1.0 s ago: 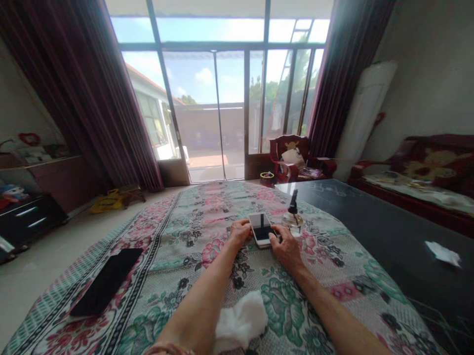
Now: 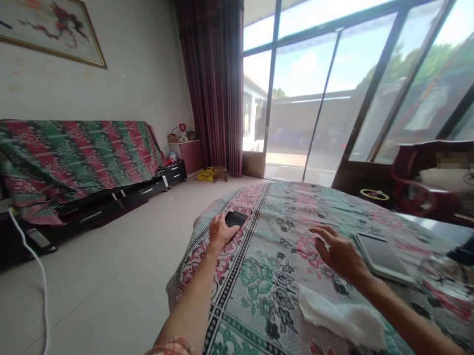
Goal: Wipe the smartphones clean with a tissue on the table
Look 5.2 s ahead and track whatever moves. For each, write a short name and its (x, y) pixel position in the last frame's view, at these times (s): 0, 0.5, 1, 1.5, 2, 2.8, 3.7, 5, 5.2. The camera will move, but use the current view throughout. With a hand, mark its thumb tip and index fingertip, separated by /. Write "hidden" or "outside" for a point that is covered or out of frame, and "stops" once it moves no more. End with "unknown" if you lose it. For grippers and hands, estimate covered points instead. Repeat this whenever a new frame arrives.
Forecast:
dark blue smartphone: (233, 221) (234, 223) (236, 224) (279, 241) (309, 251) (312, 253) (311, 250) stops
white tissue: (342, 319) (342, 319) (342, 319) (342, 319) (342, 319) (342, 319) (342, 319) (317, 265) (311, 241)
left hand: (236, 226)/(227, 213) (232, 239)/(223, 217) (228, 236)/(227, 217) (273, 254)/(270, 231) (313, 272)/(301, 243) (312, 275)/(309, 245) (315, 270)/(306, 248) stops
right hand: (316, 241)/(307, 232) (252, 223)/(246, 214) (253, 222)/(248, 214) (302, 233)/(294, 224) (335, 252)/(325, 239) (341, 260)/(329, 246) (340, 258)/(326, 247) (327, 269)/(317, 267) (319, 244)/(310, 242)

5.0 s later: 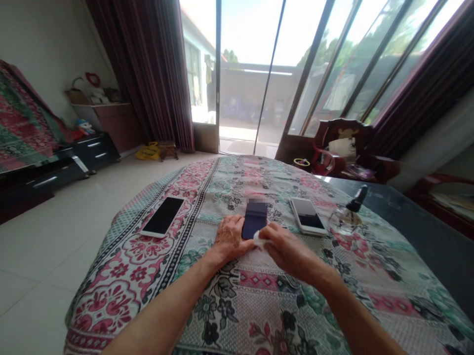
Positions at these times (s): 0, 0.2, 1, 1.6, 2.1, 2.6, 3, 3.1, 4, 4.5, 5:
dark blue smartphone: (255, 219) (254, 222) (253, 226) (251, 225) (250, 223) (253, 219) (254, 222) (254, 222) (255, 227) (257, 229) (257, 230)
white tissue: (259, 239) (255, 215) (250, 203) (250, 210) (250, 211) (251, 218) (252, 215) (252, 215) (251, 206) (251, 214) (250, 216)
left hand: (256, 241)/(248, 223) (256, 242)/(249, 221) (256, 241)/(248, 223) (256, 241)/(249, 222) (255, 241)/(248, 221) (251, 237)/(248, 223) (245, 199)/(252, 197) unknown
right hand: (267, 244)/(259, 244) (262, 219)/(254, 217) (253, 205)/(251, 210) (251, 215)/(249, 216) (252, 215)/(249, 216) (255, 221)/(249, 221) (258, 218)/(251, 217) (258, 219)/(251, 217) (254, 208)/(252, 211) (253, 216)/(253, 221) (253, 218)/(252, 223)

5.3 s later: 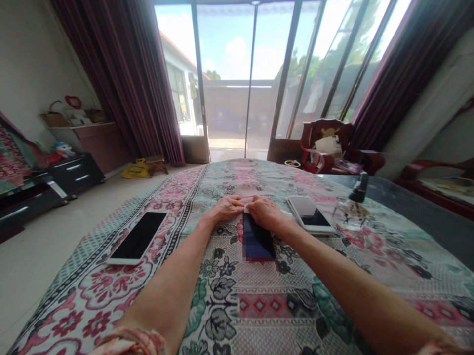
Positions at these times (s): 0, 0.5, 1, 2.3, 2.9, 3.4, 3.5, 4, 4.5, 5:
dark blue smartphone: (258, 236) (257, 224) (256, 236) (250, 242) (249, 242) (249, 243) (249, 244) (248, 247) (249, 247) (247, 252)
white tissue: (247, 208) (244, 251) (258, 228) (254, 227) (252, 220) (255, 230) (254, 224) (246, 229) (249, 216) (237, 230)
left hand: (244, 209)/(247, 210) (243, 209)/(247, 209) (242, 209)/(246, 210) (237, 212)/(242, 213) (237, 213)/(241, 214) (237, 214)/(241, 215) (237, 214)/(241, 215) (235, 218)/(240, 216) (234, 221)/(240, 216) (233, 221)/(240, 217)
right hand: (250, 209)/(251, 215) (250, 253)/(250, 260) (262, 231)/(258, 235) (256, 227)/(257, 236) (255, 223)/(254, 229) (261, 231)/(262, 241) (259, 226)/(259, 235) (249, 232)/(249, 238) (250, 218)/(249, 223) (241, 234)/(240, 239)

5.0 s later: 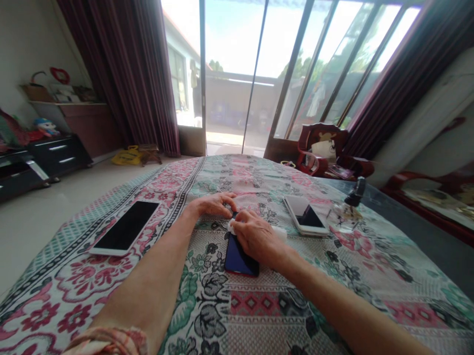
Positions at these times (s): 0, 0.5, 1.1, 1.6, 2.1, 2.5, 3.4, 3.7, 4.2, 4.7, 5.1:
white tissue: (233, 226) (238, 219) (239, 218) (232, 230) (238, 223) (238, 220) (243, 226) (244, 227) (245, 226) (244, 229) (242, 216)
left hand: (228, 217)/(236, 213) (229, 217)/(236, 213) (229, 218)/(236, 213) (229, 219)/(236, 214) (230, 219)/(237, 214) (230, 220)/(236, 215) (235, 276)/(228, 222) (240, 278)/(235, 223) (246, 271)/(234, 226) stops
right hand: (236, 230)/(235, 235) (241, 224)/(237, 226) (242, 221)/(238, 223) (236, 233)/(234, 240) (242, 226)/(241, 234) (241, 221)/(238, 227) (250, 230)/(240, 226) (250, 229)/(241, 225) (250, 231)/(241, 229) (248, 230)/(241, 235) (244, 216)/(241, 221)

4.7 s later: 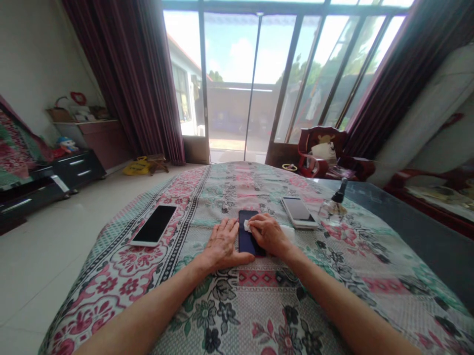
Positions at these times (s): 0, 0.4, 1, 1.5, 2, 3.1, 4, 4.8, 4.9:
white tissue: (247, 225) (246, 214) (250, 245) (241, 249) (249, 246) (257, 231) (247, 234) (246, 225) (247, 230)
left hand: (252, 258)/(241, 224) (253, 258)/(242, 224) (251, 261)/(242, 224) (239, 257)/(241, 225) (241, 259)/(242, 226) (244, 257)/(243, 225) stops
right hand: (250, 225)/(245, 229) (247, 214)/(245, 219) (256, 248)/(247, 251) (245, 252)/(238, 256) (254, 249)/(247, 253) (258, 233)/(252, 234) (250, 236)/(243, 237) (248, 228)/(243, 229) (250, 233)/(244, 233)

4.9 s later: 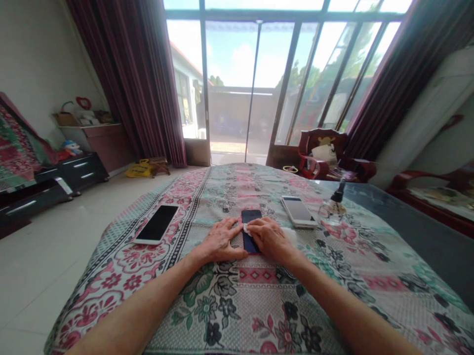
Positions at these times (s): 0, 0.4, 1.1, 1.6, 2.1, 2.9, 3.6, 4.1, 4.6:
white tissue: (247, 229) (248, 224) (245, 214) (246, 227) (250, 241) (245, 219) (249, 229) (243, 211) (254, 211)
right hand: (251, 231)/(244, 232) (250, 225)/(245, 226) (245, 215)/(243, 218) (248, 229)/(245, 232) (250, 243)/(245, 245) (246, 219)/(243, 220) (251, 230)/(246, 232) (245, 212)/(242, 214) (256, 210)/(251, 209)

